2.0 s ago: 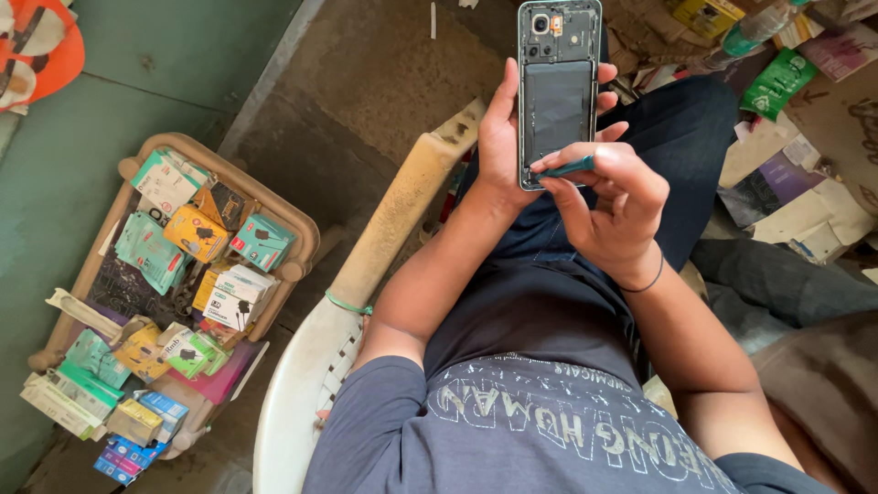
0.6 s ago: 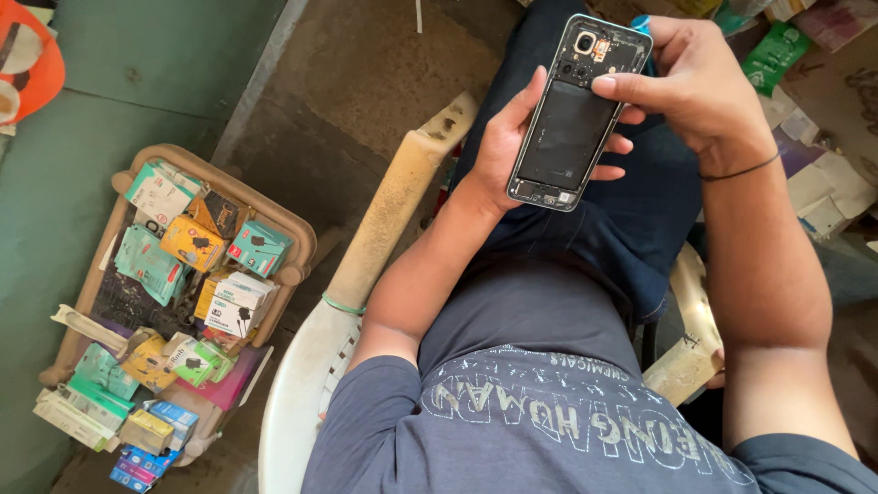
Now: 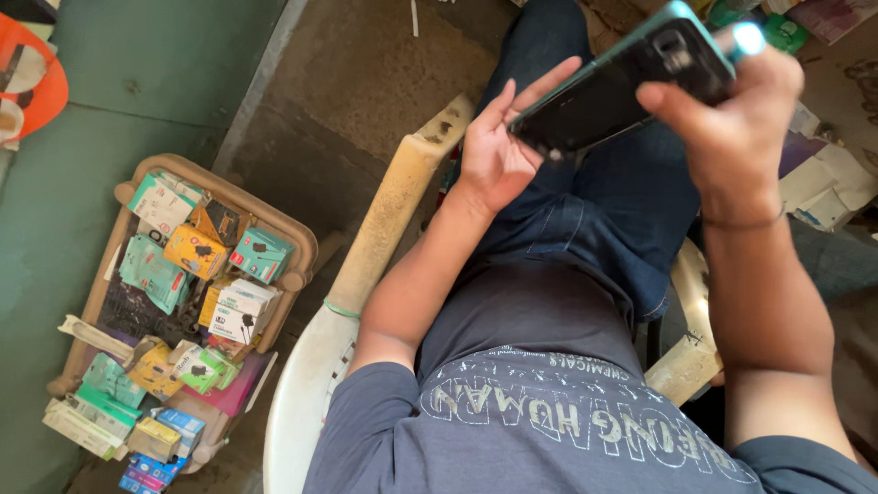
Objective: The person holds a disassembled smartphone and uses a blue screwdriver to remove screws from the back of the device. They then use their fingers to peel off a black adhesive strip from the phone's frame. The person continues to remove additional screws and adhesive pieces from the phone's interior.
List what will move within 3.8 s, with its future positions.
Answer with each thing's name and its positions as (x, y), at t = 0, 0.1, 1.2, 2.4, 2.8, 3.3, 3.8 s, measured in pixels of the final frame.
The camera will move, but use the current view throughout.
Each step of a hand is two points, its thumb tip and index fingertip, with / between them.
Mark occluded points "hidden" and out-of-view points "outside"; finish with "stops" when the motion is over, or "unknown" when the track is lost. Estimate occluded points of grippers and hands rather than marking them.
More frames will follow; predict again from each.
teal smartphone with back cover removed: (620, 85) (618, 133) (662, 141) (603, 196) (614, 189) (573, 198) (623, 155)
blue precision screwdriver: (742, 44) (735, 161) (805, 200) (653, 314) (699, 288) (612, 308) (752, 226)
left hand: (511, 77)/(572, 63) (509, 82)/(566, 58) (514, 75)/(575, 61) (511, 77)/(571, 39) (539, 94)/(573, 48) (505, 71)/(567, 44) (511, 73)/(574, 52)
right hand: (641, 97)/(677, 80) (642, 148)/(667, 141) (690, 161)/(738, 164) (614, 258)/(626, 242) (647, 248)/(661, 222) (606, 252)/(597, 242) (651, 170)/(712, 178)

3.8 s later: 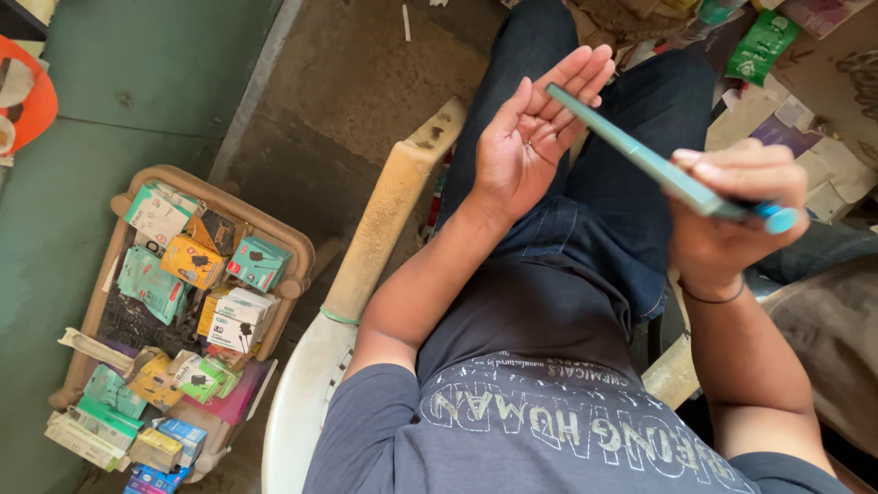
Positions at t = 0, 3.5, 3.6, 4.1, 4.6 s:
teal smartphone with back cover removed: (638, 151) hidden hidden (543, 78) (557, 162)
blue precision screwdriver: (771, 217) hidden hidden (645, 38) (699, 76)
right hand: (667, 165)/(728, 172) (448, 71)/(440, 71) (458, 64)/(450, 47) (577, 70)/(597, 64) (688, 92)/(675, 60)

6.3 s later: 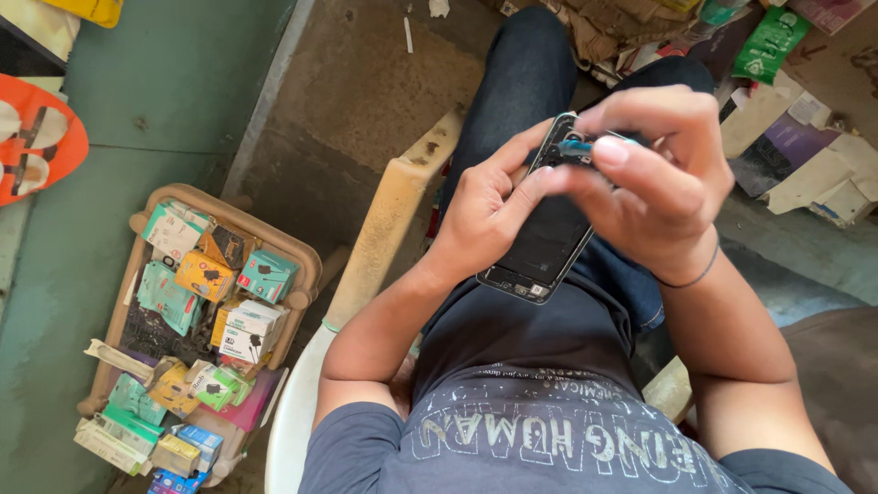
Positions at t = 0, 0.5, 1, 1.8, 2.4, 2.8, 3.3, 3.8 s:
blue precision screwdriver: (583, 150) (594, 135) (586, 134) (608, 120) (737, 191) (706, 187) (682, 189) (812, 155)
left hand: (551, 173)/(563, 118) (554, 171)/(564, 118) (542, 189)/(568, 123) (549, 195)/(565, 121) (541, 199)/(554, 127) (540, 197)/(553, 124) (542, 195)/(555, 123) (536, 188)/(549, 118)
right hand: (544, 167)/(612, 141) (555, 153)/(623, 116) (567, 129)/(619, 99) (602, 133)/(663, 89) (674, 191)/(830, 183) (660, 198)/(782, 192) (643, 193)/(741, 188) (752, 164)/(795, 130)

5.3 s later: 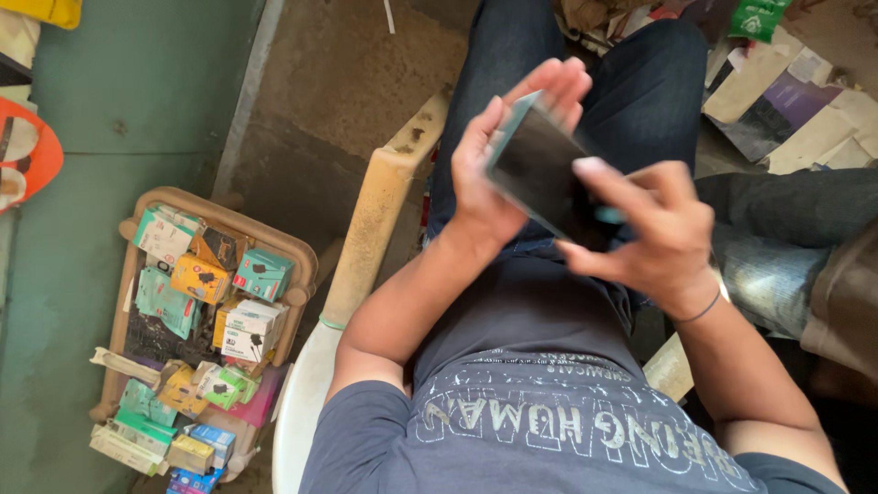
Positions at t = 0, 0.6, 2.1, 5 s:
teal smartphone with back cover removed: (554, 176) (553, 183) (593, 147) (544, 161)
left hand: (497, 101)/(554, 71) (500, 101)/(560, 77) (568, 155)/(549, 83) (520, 151)/(507, 94)
right hand: (560, 240)/(588, 162) (556, 244)/(572, 163) (668, 169)/(591, 161) unknown

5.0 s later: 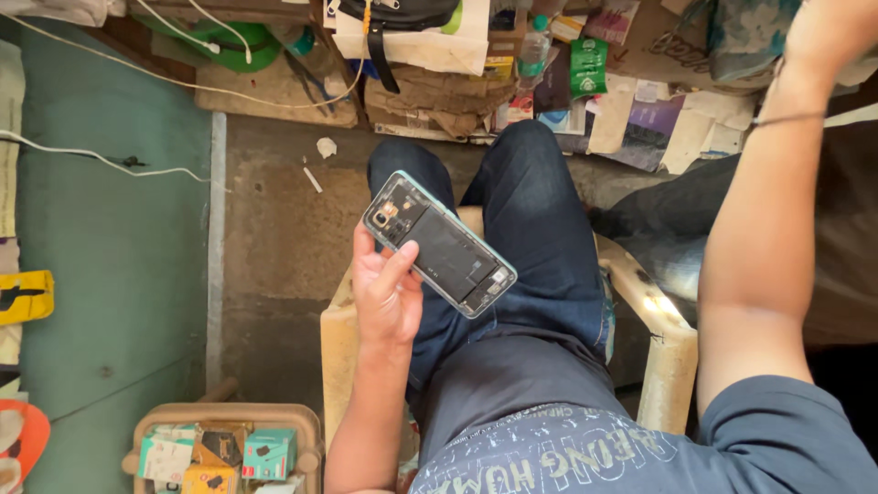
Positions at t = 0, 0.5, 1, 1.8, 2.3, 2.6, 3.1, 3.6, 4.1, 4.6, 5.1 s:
teal smartphone with back cover removed: (439, 244) (503, 194) (537, 106) outside outside outside outside outside outside stops
left hand: (415, 246)/(387, 207) (472, 187)/(459, 134) (497, 98)/(495, 66) outside outside outside outside outside outside outside outside

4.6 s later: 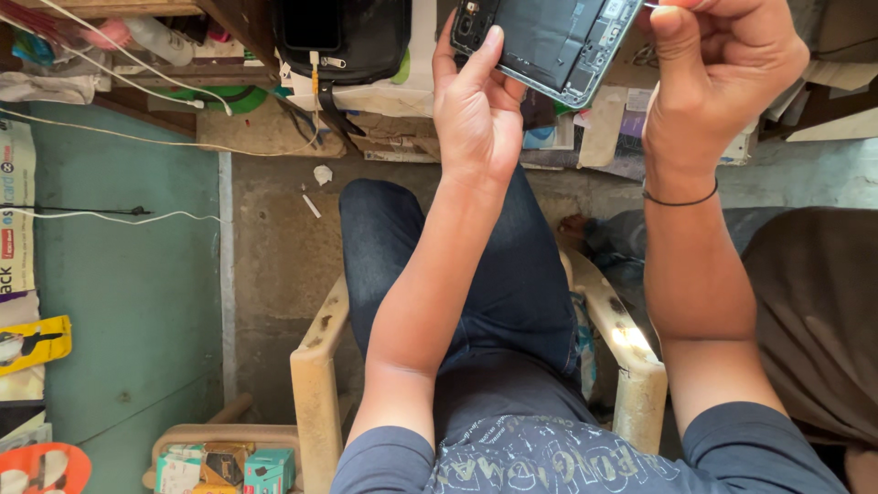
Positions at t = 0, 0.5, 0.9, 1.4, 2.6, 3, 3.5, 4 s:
teal smartphone with back cover removed: (546, 30) (548, 30) (532, 36) (398, 132) (297, 253) (299, 260) (301, 243) (289, 245)
thin metal SIM ejector pin: (653, 7) (650, 4) hidden hidden hidden (332, 311) (362, 274) hidden
left hand: (488, 40)/(464, 8) (490, 41)/(460, 13) (471, 49)/(442, 14) (357, 148)/(319, 119) (248, 250)/(247, 224) (240, 258)/(246, 214) (255, 232)/(247, 222) (258, 227)/(223, 234)
right hand: (662, 9)/(685, 9) (659, 2)/(677, 9) (691, 4)/(699, 1) (478, 168)/(483, 150) (352, 292)/(347, 285) (339, 309)/(331, 308) (366, 279)/(365, 271) (378, 262)/(376, 252)

